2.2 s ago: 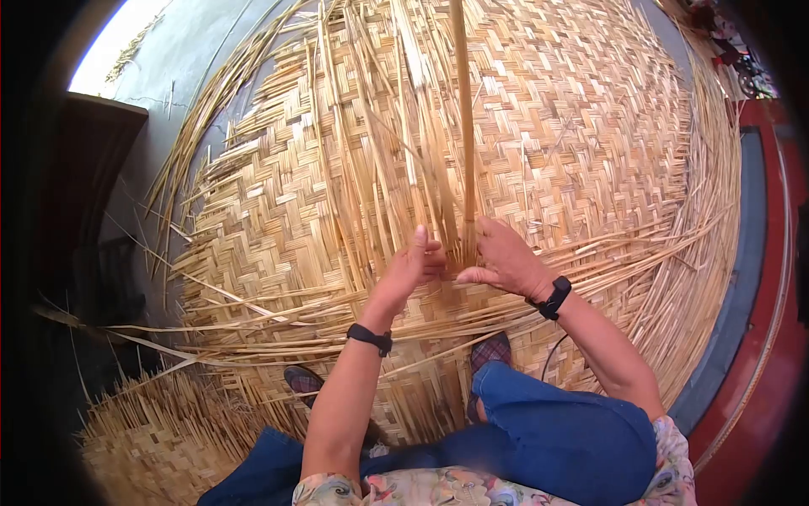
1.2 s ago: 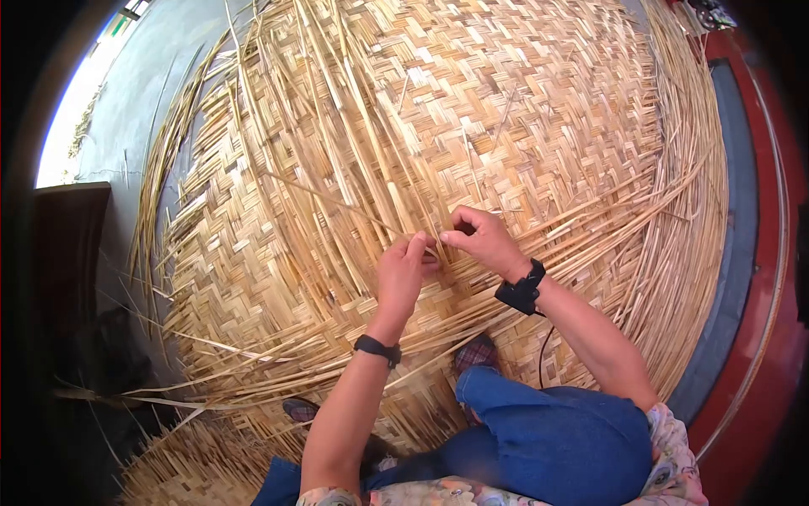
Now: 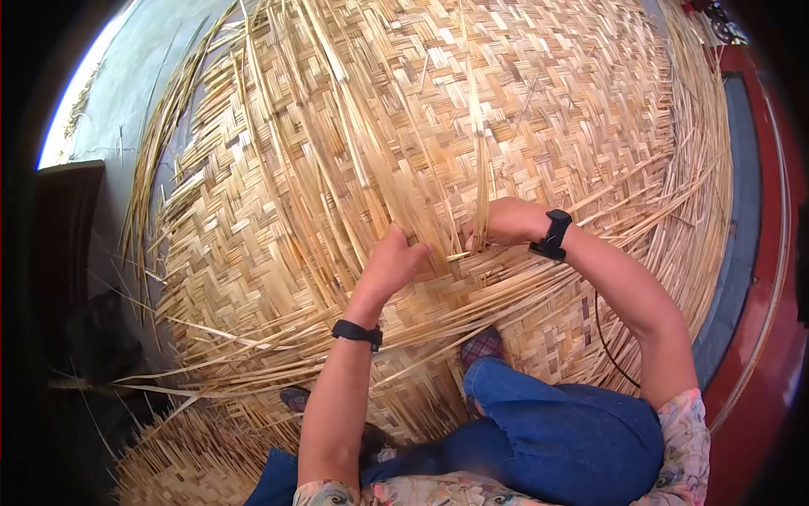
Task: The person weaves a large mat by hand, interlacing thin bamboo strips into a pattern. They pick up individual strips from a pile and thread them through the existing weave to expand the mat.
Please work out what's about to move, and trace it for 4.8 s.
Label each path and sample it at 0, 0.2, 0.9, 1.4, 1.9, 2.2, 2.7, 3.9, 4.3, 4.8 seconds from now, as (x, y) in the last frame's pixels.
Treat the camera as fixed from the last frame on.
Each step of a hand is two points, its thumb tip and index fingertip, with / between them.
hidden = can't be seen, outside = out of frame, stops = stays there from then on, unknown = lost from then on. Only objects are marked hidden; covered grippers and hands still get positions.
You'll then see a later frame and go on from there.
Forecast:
long flat bamboo strip: hidden hidden hidden hidden hidden hidden hidden (372, 406) (370, 405) outside
left hand: (424, 246)/(412, 236) (424, 245)/(417, 230) (422, 248)/(416, 226) (425, 260)/(413, 234) (419, 262)/(411, 234) (396, 259)/(381, 234) (460, 400)/(462, 392) (372, 419)/(365, 398) (376, 413)/(373, 395) outside
right hand: (476, 244)/(472, 242) (473, 239)/(470, 239) (476, 236)/(479, 226) (478, 236)/(483, 228) (479, 239)/(483, 229) (481, 248)/(479, 239) (453, 356)/(453, 350) (478, 355)/(480, 340) (472, 369)/(477, 357) unknown

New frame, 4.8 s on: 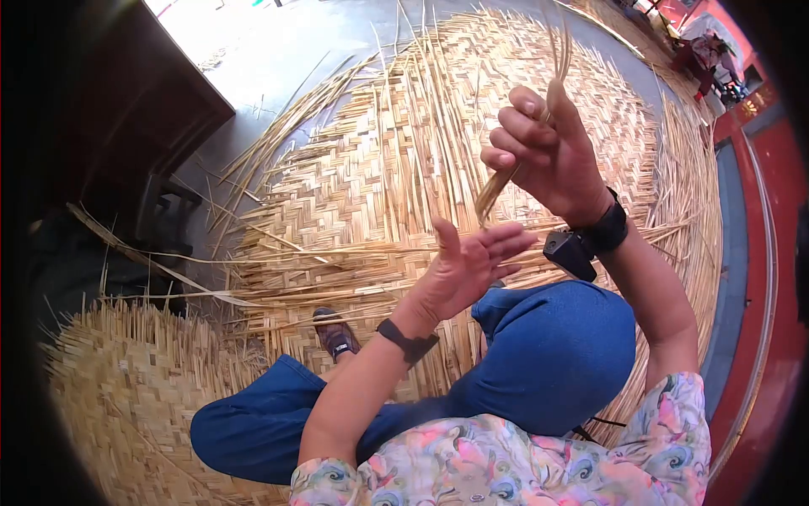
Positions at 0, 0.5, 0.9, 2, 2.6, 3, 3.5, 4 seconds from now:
long flat bamboo strip: (496, 187) (496, 187) (450, 228) (382, 213) (409, 196) (526, 173) (487, 195) (489, 196)
left hand: (408, 210)/(485, 211) (398, 190)/(414, 175) (423, 226)/(420, 220) (351, 212)/(355, 207) (358, 136)/(379, 132) (448, 160)/(443, 163) (452, 186)/(452, 184) (458, 191)/(455, 185)
right hand: (567, 83)/(534, 108) (608, 143)/(588, 131) (506, 242)/(498, 218) (467, 221)/(469, 208) (503, 225)/(485, 218) (514, 190)/(509, 189) (483, 197)/(483, 203) (483, 201)/(484, 204)

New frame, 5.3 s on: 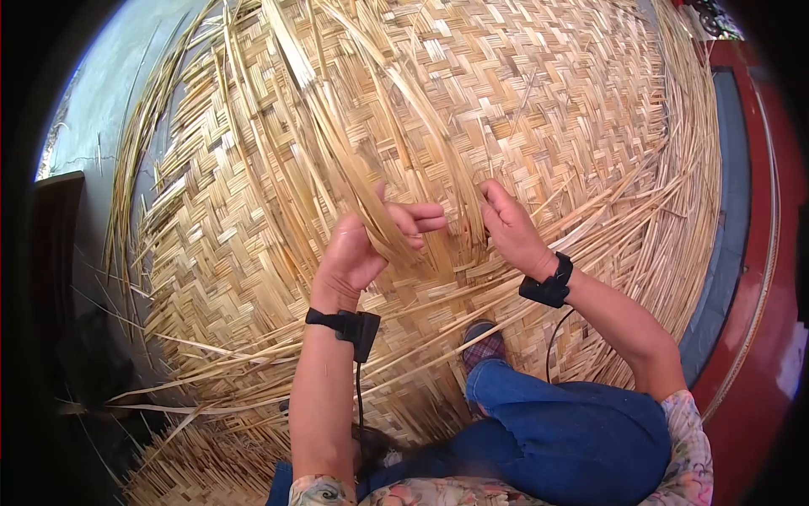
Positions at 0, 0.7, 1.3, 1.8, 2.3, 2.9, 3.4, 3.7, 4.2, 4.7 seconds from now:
long flat bamboo strip: (455, 177) (330, 272) (318, 292) (339, 304) (372, 306) (333, 305) (316, 321) (318, 292) (362, 221) (283, 326)
left hand: (374, 183)/(420, 192) (303, 291)/(296, 287) (304, 301)/(294, 301) (282, 331)/(287, 321) (301, 369)/(306, 332) (298, 322)/(296, 316) (297, 333)/(329, 305) (326, 232)/(328, 218) (324, 237)/(332, 233) (286, 319)/(274, 318)
right hand: (471, 206)/(465, 199) (456, 223)/(451, 211) (477, 216)/(480, 205) (480, 241)/(482, 230) (485, 246)/(488, 233) (485, 239)/(485, 226) (391, 297)/(370, 282) (391, 289)/(396, 281) (386, 271)/(400, 265) (379, 278)/(374, 267)

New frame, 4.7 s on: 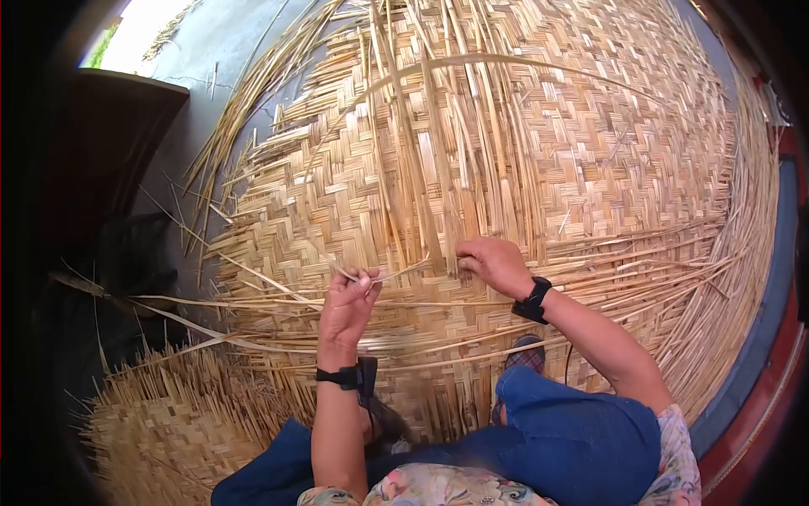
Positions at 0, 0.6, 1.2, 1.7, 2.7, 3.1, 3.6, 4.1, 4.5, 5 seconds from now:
long flat bamboo strip: (367, 278) (364, 289) (412, 192) (333, 287) (445, 269) (456, 260) (519, 271) (472, 263) (450, 267) (405, 264)
left hand: (374, 272)/(361, 269) (346, 295)/(351, 280) (392, 269)/(395, 254) (363, 288)/(366, 289) (442, 291)/(454, 278) (444, 287)/(450, 270) (509, 311)/(480, 269) (488, 306)/(478, 268) (493, 308)/(490, 268) (364, 281)/(360, 278)
right hand: (464, 264)/(462, 254) (415, 284)/(417, 278) (414, 271)/(417, 264) (436, 288)/(416, 264) (560, 254)/(560, 245) (566, 256)/(557, 245) (560, 258)/(557, 244) (551, 257)/(555, 250) (550, 261)/(556, 254) (552, 254)/(556, 240)

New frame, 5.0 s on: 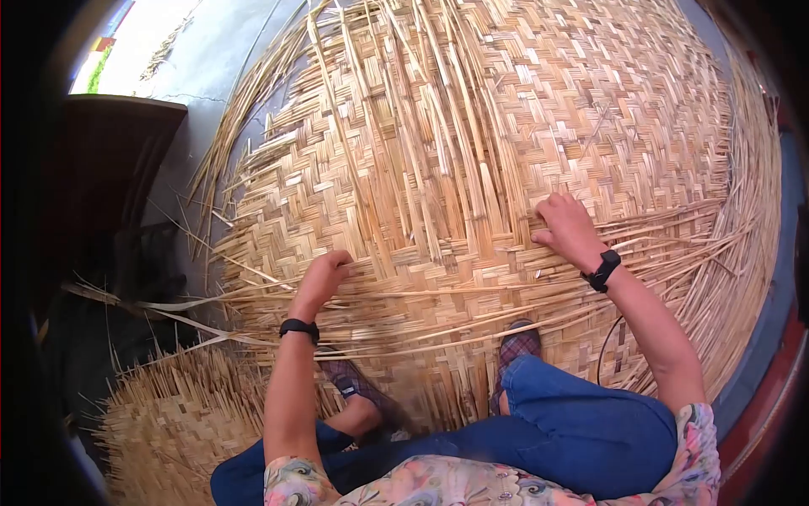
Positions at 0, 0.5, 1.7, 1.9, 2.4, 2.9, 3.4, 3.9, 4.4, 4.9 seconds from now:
long flat bamboo strip: hidden hidden (428, 354) (415, 406) hidden hidden outside (426, 462) (533, 240) (518, 148)
left hand: (353, 272)/(350, 269) (359, 270)/(353, 267) (374, 364)/(379, 353) (353, 420)/(340, 406) unknown
right hand: (533, 233)/(537, 219) (475, 254)/(453, 232) (535, 346)/(539, 343) (582, 390)/(581, 378) outside unknown

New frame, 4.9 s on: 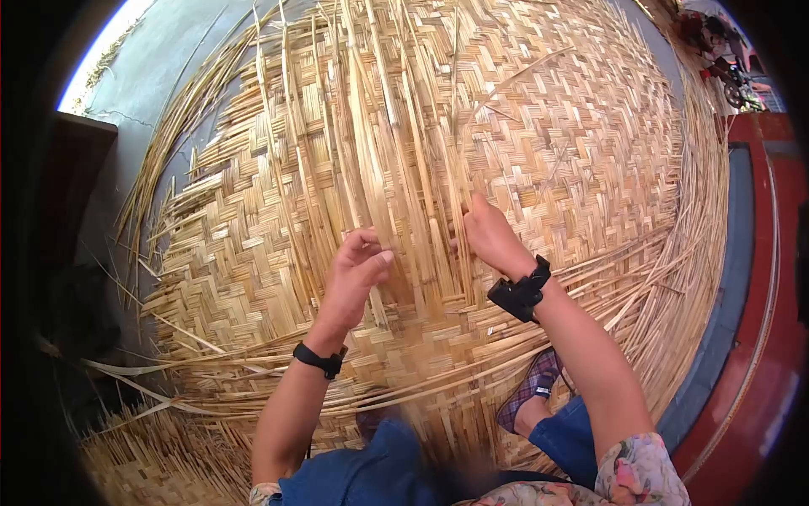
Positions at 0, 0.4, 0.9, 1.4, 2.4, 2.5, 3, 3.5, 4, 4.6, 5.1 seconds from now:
long flat bamboo strip: (473, 202) (471, 209) (466, 215) (387, 306) (345, 317) (342, 317) (354, 267) (358, 246) (313, 291) (318, 322) (298, 324)
left hand: (387, 245)/(386, 237) (401, 201)/(422, 208) (403, 211)/(425, 216) (336, 323)/(325, 324) (289, 331)/(300, 333) (285, 338)/(293, 335) (326, 289)/(316, 272) (342, 294)/(338, 264) (288, 310)/(277, 288) (298, 328)/(301, 327) (381, 456)/(383, 460)
right hand: (466, 215)/(457, 216) (467, 225)/(456, 222) (463, 232)/(453, 224) (490, 280)/(497, 273) (490, 287)/(499, 280) (467, 289)/(472, 279) (375, 305)/(378, 297) (362, 277)/(372, 271) (362, 296)/(352, 297) (401, 330)/(376, 299) (419, 387)/(420, 381)

